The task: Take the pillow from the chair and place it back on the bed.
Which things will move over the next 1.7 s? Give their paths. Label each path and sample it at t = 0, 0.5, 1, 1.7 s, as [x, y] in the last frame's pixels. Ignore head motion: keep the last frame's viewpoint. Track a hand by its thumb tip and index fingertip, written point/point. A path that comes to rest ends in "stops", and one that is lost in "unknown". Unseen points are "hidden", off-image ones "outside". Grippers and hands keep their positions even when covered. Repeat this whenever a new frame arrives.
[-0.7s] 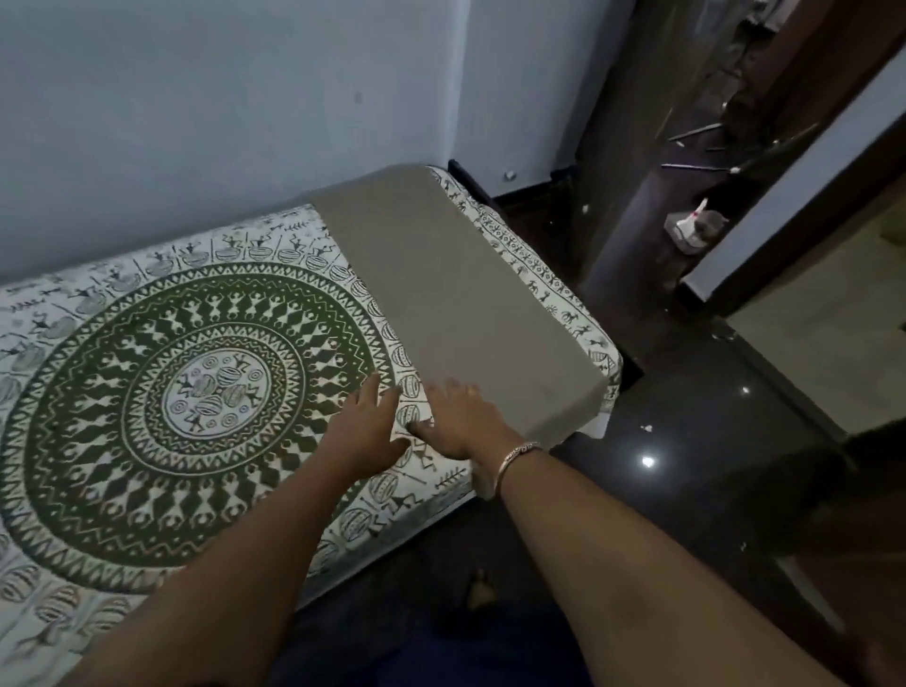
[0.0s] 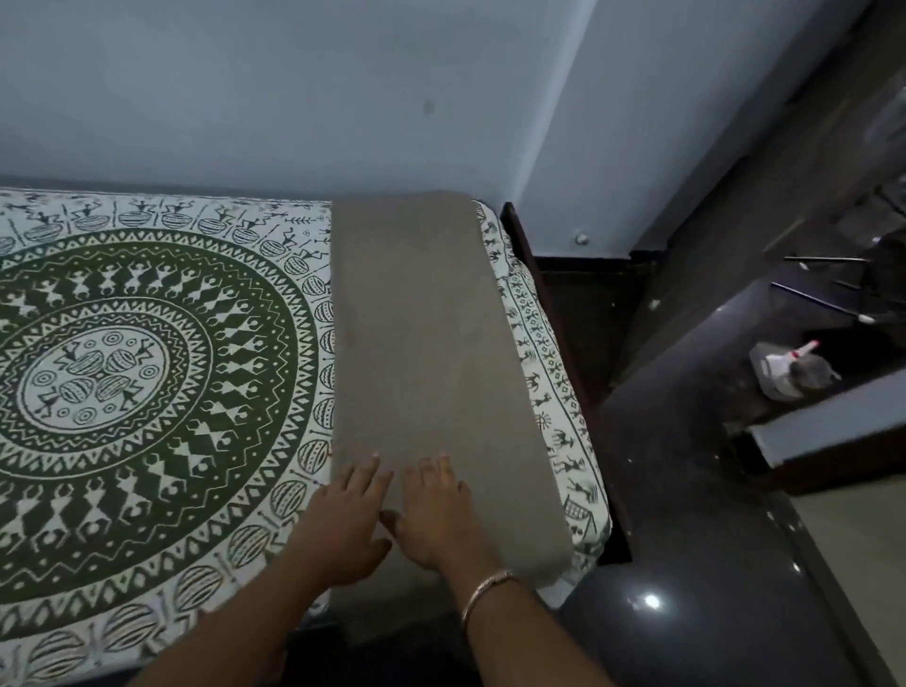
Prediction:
left hand: [396, 530]/[388, 452] [466, 527]/[445, 495] [502, 328]/[499, 299] [547, 304]/[528, 300]
right hand: [383, 503]/[409, 455] [498, 510]/[512, 490] [516, 318]/[523, 298] [520, 301]/[511, 297]

